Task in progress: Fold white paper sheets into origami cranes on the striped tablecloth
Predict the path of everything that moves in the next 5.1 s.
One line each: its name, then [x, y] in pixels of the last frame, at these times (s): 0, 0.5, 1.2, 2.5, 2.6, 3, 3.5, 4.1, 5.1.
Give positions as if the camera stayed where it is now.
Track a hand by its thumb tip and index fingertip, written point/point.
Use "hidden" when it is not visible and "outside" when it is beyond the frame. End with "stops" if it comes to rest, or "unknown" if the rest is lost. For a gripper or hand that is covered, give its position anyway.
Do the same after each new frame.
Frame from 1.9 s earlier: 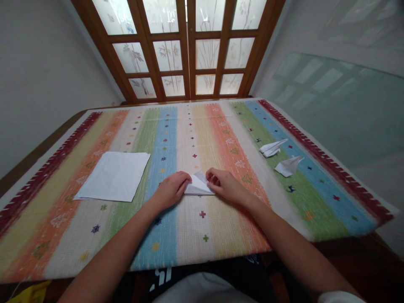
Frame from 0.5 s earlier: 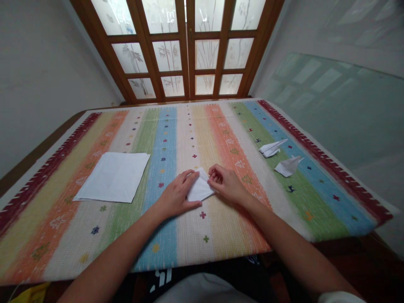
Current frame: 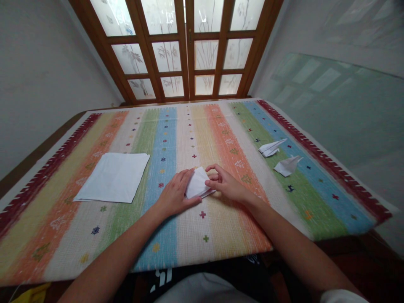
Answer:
left hand: [200, 198]/[198, 171] [201, 196]/[195, 169] [196, 195]/[193, 171] [190, 189]/[186, 191] [191, 189]/[186, 191] [190, 191]/[189, 189] [188, 187]/[189, 181] [190, 181]/[192, 180] [190, 182]/[192, 178]
right hand: [203, 185]/[207, 174] [196, 193]/[195, 190] [195, 195]/[192, 189] [198, 188]/[192, 182] [198, 189]/[193, 182] [201, 188]/[204, 188] [204, 182]/[204, 175] [202, 180]/[200, 175] [198, 187]/[196, 181]

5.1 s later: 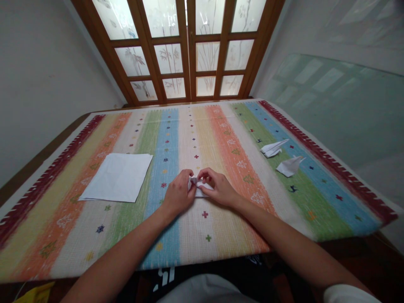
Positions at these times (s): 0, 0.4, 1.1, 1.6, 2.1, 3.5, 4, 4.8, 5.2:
left hand: [193, 182]/[194, 178] [200, 187]/[201, 178] [197, 190]/[201, 179] [195, 188]/[199, 175] [188, 193]/[200, 179] [197, 196]/[194, 196] [200, 199]/[202, 183] [204, 196]/[199, 173] [188, 187]/[195, 176]
right hand: [200, 186]/[198, 181] [205, 184]/[198, 175] [210, 189]/[207, 186] [203, 206]/[202, 191] [208, 200]/[202, 189] [208, 192]/[204, 187] [210, 196]/[205, 183] [212, 179]/[213, 169] [204, 188]/[204, 176]

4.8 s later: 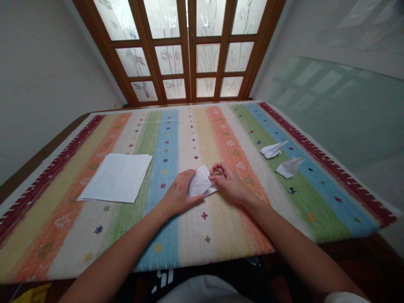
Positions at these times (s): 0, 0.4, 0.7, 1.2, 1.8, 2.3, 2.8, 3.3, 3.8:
left hand: [204, 197]/[199, 174] [188, 188]/[194, 177] [186, 190]/[195, 176] [188, 191]/[195, 175] [189, 192]/[196, 175] [199, 188]/[197, 176] [192, 189]/[197, 176] [195, 183]/[197, 177] [194, 186]/[198, 176]
right hand: [211, 180]/[212, 170] [204, 189]/[204, 177] [204, 195]/[202, 167] [204, 185]/[207, 159] [201, 199]/[197, 189] [201, 187]/[198, 185] [207, 180]/[206, 170] [205, 179]/[204, 178] [202, 184]/[197, 182]

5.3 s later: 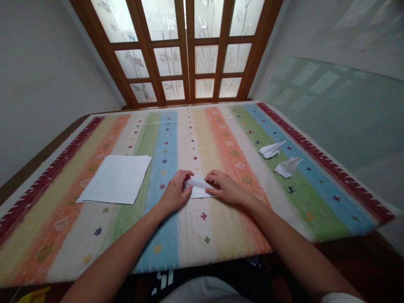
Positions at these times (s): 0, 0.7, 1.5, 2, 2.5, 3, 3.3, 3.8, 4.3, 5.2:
left hand: [190, 187]/[194, 177] [193, 183]/[194, 181] [195, 184]/[196, 181] [195, 185]/[187, 176] [197, 189]/[194, 187] [191, 178]/[179, 175] [199, 192]/[194, 170] [197, 185]/[194, 180] [192, 187]/[190, 185] [189, 189]/[191, 184]
right hand: [206, 190]/[203, 187] [202, 185]/[207, 184] [201, 188]/[204, 188] [204, 180]/[207, 174] [205, 185]/[201, 176] [208, 180]/[209, 172] [211, 172]/[216, 165] [203, 188]/[205, 160] [205, 185]/[203, 178] [206, 185]/[207, 186]

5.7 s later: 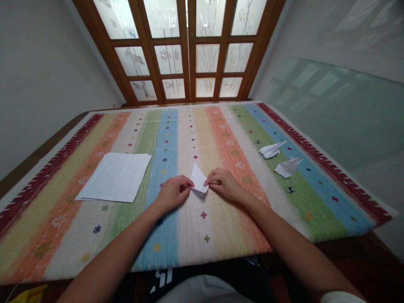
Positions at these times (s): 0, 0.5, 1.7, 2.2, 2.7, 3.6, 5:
partly folded white origami paper: [199, 181] [200, 187] [200, 186] [198, 173] [198, 178] [200, 185] [202, 188]
left hand: [188, 189]/[194, 189] [194, 190]/[195, 193] [192, 188]/[191, 185] [197, 183]/[199, 182] [197, 182]/[196, 176] [192, 185]/[194, 175] [195, 191]/[198, 188]
right hand: [207, 185]/[203, 188] [209, 189]/[203, 191] [204, 189]/[203, 176] [199, 191]/[196, 182] [206, 178]/[207, 170] [208, 184]/[206, 178] [210, 187]/[206, 186]

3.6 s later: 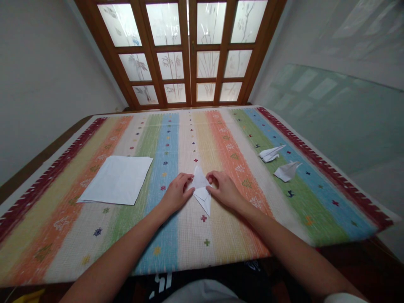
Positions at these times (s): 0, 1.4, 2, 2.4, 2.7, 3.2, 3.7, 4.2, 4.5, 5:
partly folded white origami paper: [201, 189] [202, 191] [200, 194] [197, 193] [199, 191] [198, 191] [195, 195] [198, 188] [196, 189] [196, 193]
left hand: [192, 189]/[195, 179] [195, 194]/[198, 192] [194, 191]/[200, 186] [191, 191]/[197, 194] [195, 198]/[200, 196] [190, 192]/[195, 191] [191, 188]/[196, 192] [195, 197]/[197, 196] [196, 202]/[198, 198] [191, 200]/[196, 197]
right hand: [208, 187]/[206, 181] [210, 190]/[206, 190] [208, 194]/[200, 192] [202, 197]/[200, 198] [203, 197]/[202, 195] [205, 197]/[201, 198] [206, 195]/[201, 198] [202, 197]/[199, 196] [202, 194]/[199, 191] [201, 192]/[198, 187]

